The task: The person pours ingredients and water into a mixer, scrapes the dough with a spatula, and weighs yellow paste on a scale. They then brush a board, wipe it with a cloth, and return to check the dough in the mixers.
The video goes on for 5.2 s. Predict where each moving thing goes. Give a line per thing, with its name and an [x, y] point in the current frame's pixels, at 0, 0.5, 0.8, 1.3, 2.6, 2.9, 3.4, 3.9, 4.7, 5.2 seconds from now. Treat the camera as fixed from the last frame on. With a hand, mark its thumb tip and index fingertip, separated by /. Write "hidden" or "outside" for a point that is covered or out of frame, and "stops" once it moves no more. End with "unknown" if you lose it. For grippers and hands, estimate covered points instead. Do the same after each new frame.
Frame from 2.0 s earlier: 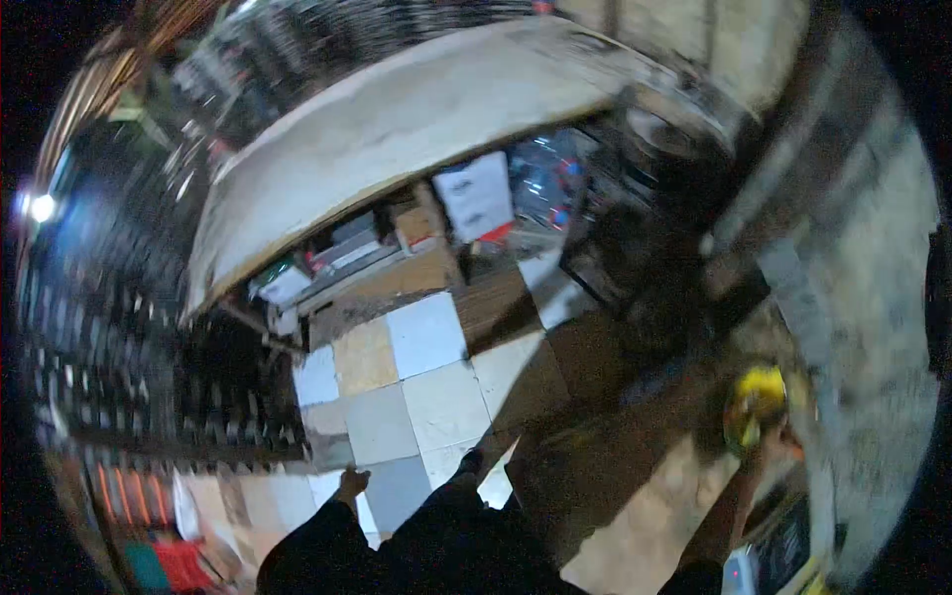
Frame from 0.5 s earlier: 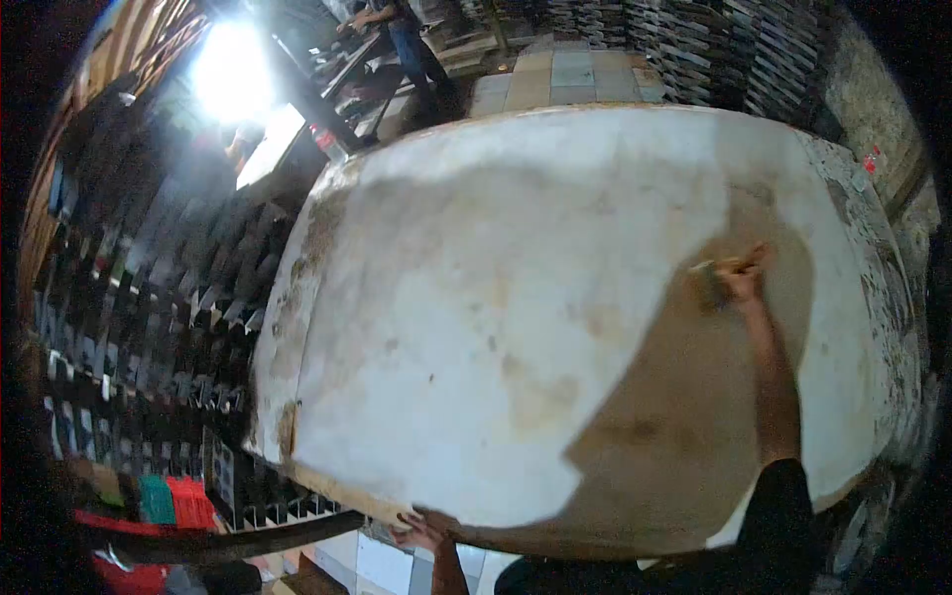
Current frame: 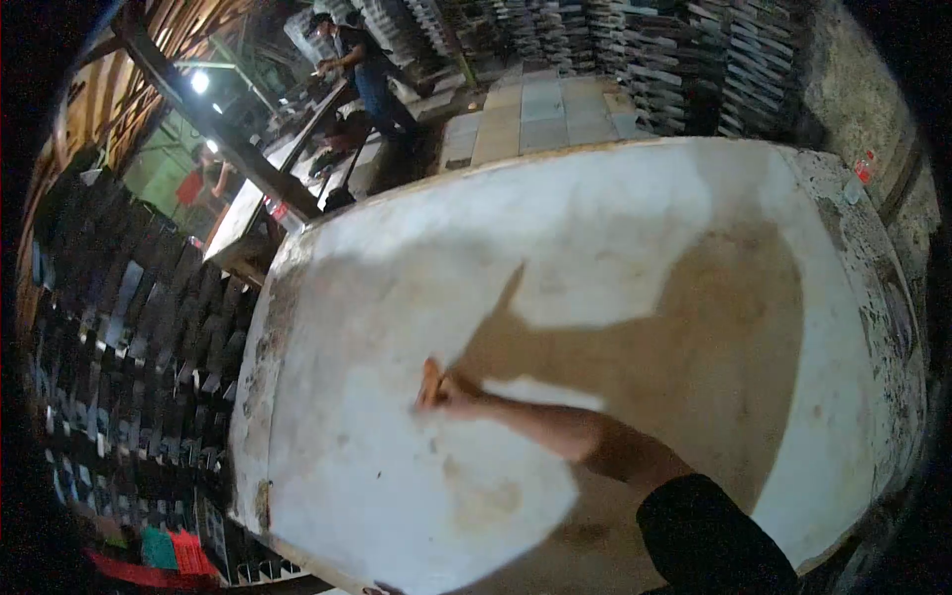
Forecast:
wooden-handled pastry brush: [428, 391] [835, 372] [498, 516] [539, 386] [302, 509] [613, 557] [760, 515] outside hidden hidden
left hand: [376, 583]/[359, 584] [387, 579]/[370, 589] [362, 574]/[348, 582] [304, 556]/[293, 560] [312, 580]/[304, 588] outside outside outside unknown
right hand: [446, 357]/[441, 358] [818, 351]/[826, 351] [548, 488]/[559, 470] [643, 302]/[658, 291] [328, 474]/[322, 467] [623, 445]/[622, 422] [734, 394]/[738, 378] [717, 447]/[718, 436] unknown

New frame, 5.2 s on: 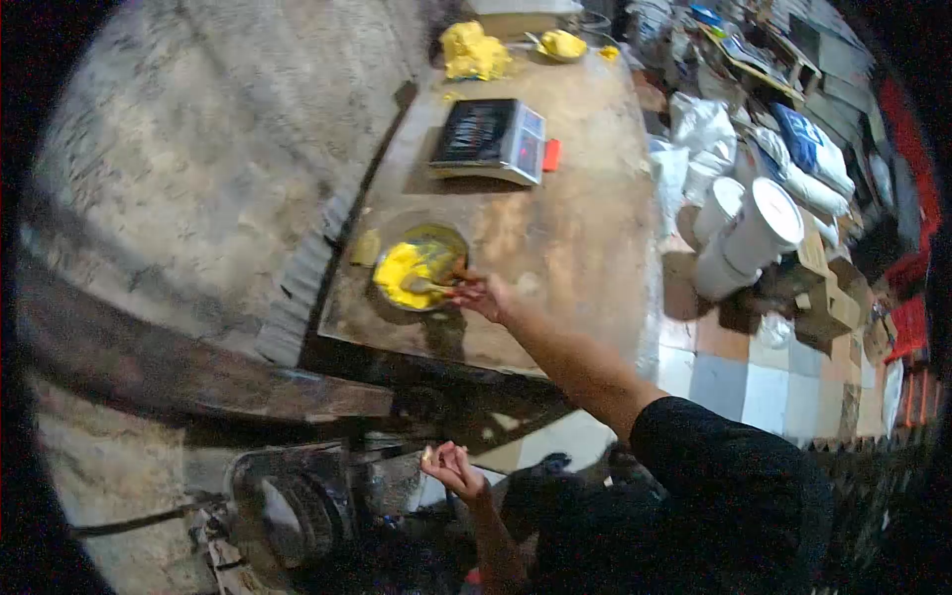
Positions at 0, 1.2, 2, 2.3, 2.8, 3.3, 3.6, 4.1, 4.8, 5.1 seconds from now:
wooden-handled pastry brush: [442, 283] [596, 133] hidden hidden hidden hidden hidden hidden hidden hidden
left hand: [455, 449]/[430, 445] [696, 160]/[682, 156] [681, 57]/[671, 59] [669, 52]/[663, 49] [635, 27]/[628, 30] [626, 27]/[620, 29] [621, 38]/[615, 44] [619, 48]/[618, 53] [597, 19]/[592, 24] [587, 30]/[587, 34]
right hand: [477, 272]/[464, 274] [753, 176]/[751, 177] [749, 140]/[747, 143] [739, 98]/[736, 101] [685, 59]/[685, 62] [696, 77]/[696, 80] [672, 49]/[673, 51] [629, 24]/[630, 25] [618, 21]/[619, 23] [641, 27]/[643, 28]

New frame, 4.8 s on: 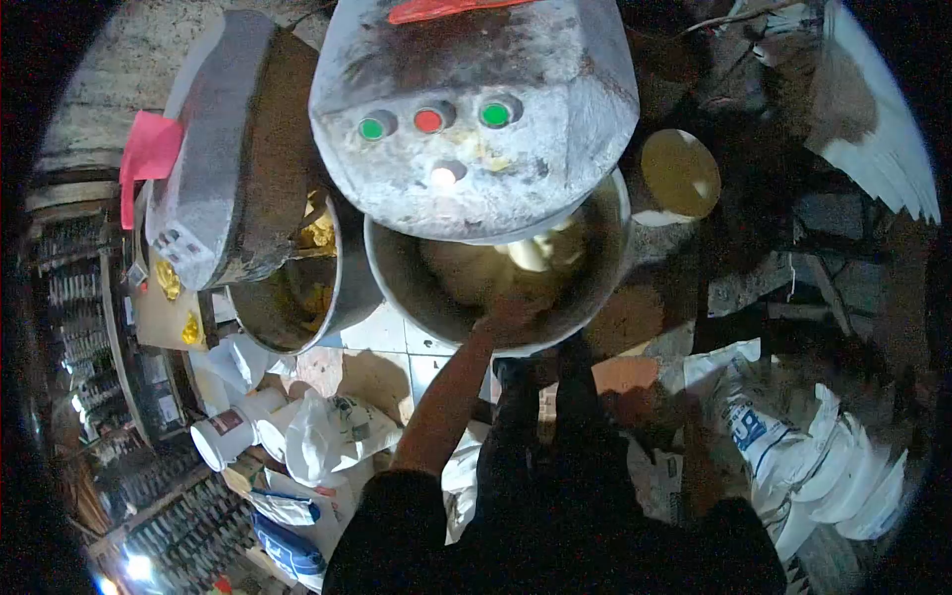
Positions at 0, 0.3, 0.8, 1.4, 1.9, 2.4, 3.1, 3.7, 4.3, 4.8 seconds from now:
left hand: [542, 309]/[534, 285] [545, 265]/[546, 261] [474, 392]/[459, 358] [416, 469]/[419, 464] [418, 455]/[413, 456] [318, 380]/[304, 390] [283, 354]/[260, 349] [305, 321]/[285, 330] [299, 325]/[279, 339] [298, 328]/[275, 338]
right hand: [678, 376]/[678, 376] [670, 442]/[669, 444] [664, 396]/[664, 395] [630, 423]/[632, 423] [637, 348]/[641, 348] [628, 379]/[636, 372] [568, 442]/[581, 427] [470, 426]/[464, 412] [467, 297]/[455, 270] [459, 297]/[462, 285]

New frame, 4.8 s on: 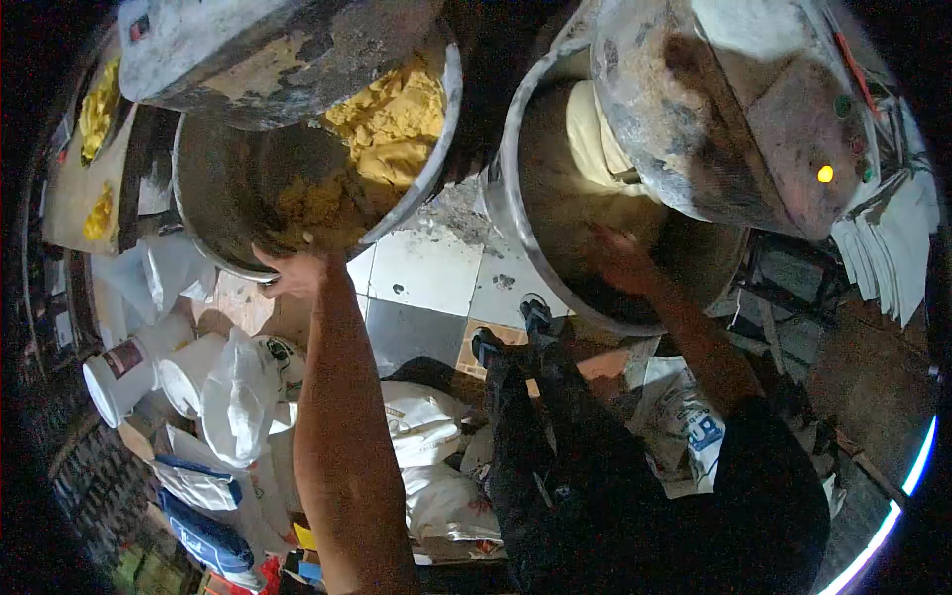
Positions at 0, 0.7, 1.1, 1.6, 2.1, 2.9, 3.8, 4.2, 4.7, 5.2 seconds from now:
left hand: [303, 234]/[255, 245] [311, 228]/[277, 240] [298, 224]/[275, 233] [312, 232]/[279, 244] [311, 236]/[276, 242] [309, 232]/[268, 246] [308, 234]/[271, 250] [308, 235]/[269, 249] [308, 235]/[268, 247] [294, 243]/[253, 253]
right hand: [591, 251]/[587, 238] [581, 363]/[581, 342] [558, 402]/[557, 375] [574, 335]/[575, 312] [595, 228]/[605, 197] [592, 223]/[611, 185] [619, 228]/[617, 212] [609, 185]/[619, 181] [613, 221]/[613, 185] [604, 219]/[605, 197]

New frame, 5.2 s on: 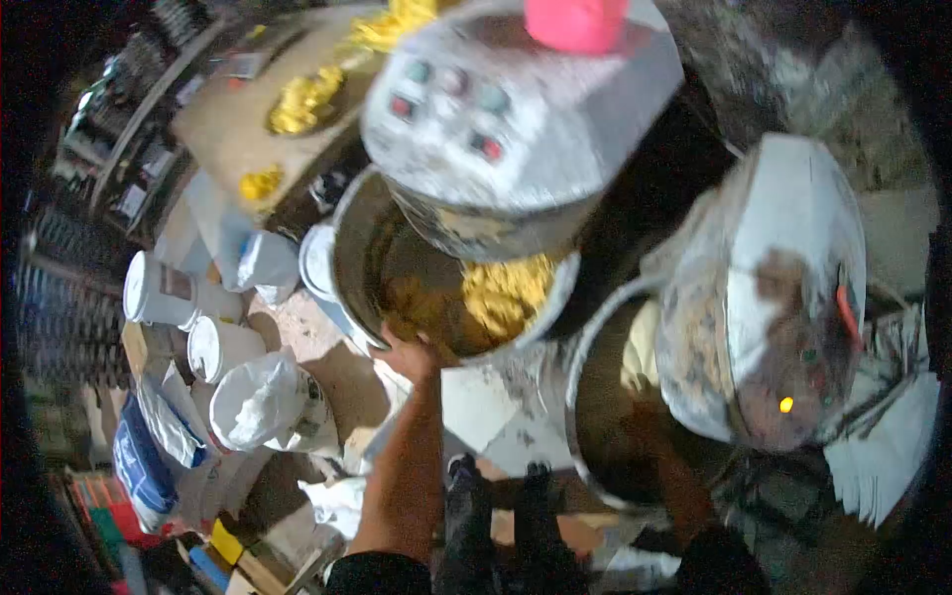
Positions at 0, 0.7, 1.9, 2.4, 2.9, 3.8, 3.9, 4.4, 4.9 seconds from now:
left hand: [414, 334]/[383, 322] [356, 432]/[323, 403] [269, 437]/[275, 442] [260, 426]/[266, 434] [265, 436]/[271, 443] [263, 425]/[271, 436] [263, 424]/[271, 434] [273, 444]/[283, 446] [270, 446]/[276, 453]
right hand: [627, 414]/[634, 398] [613, 503]/[616, 499] [210, 179]/[212, 172] [227, 178]/[229, 168] [233, 180]/[230, 170] [238, 182]/[239, 177] [239, 183]/[240, 178] [241, 171]/[243, 163] [231, 185]/[233, 178]

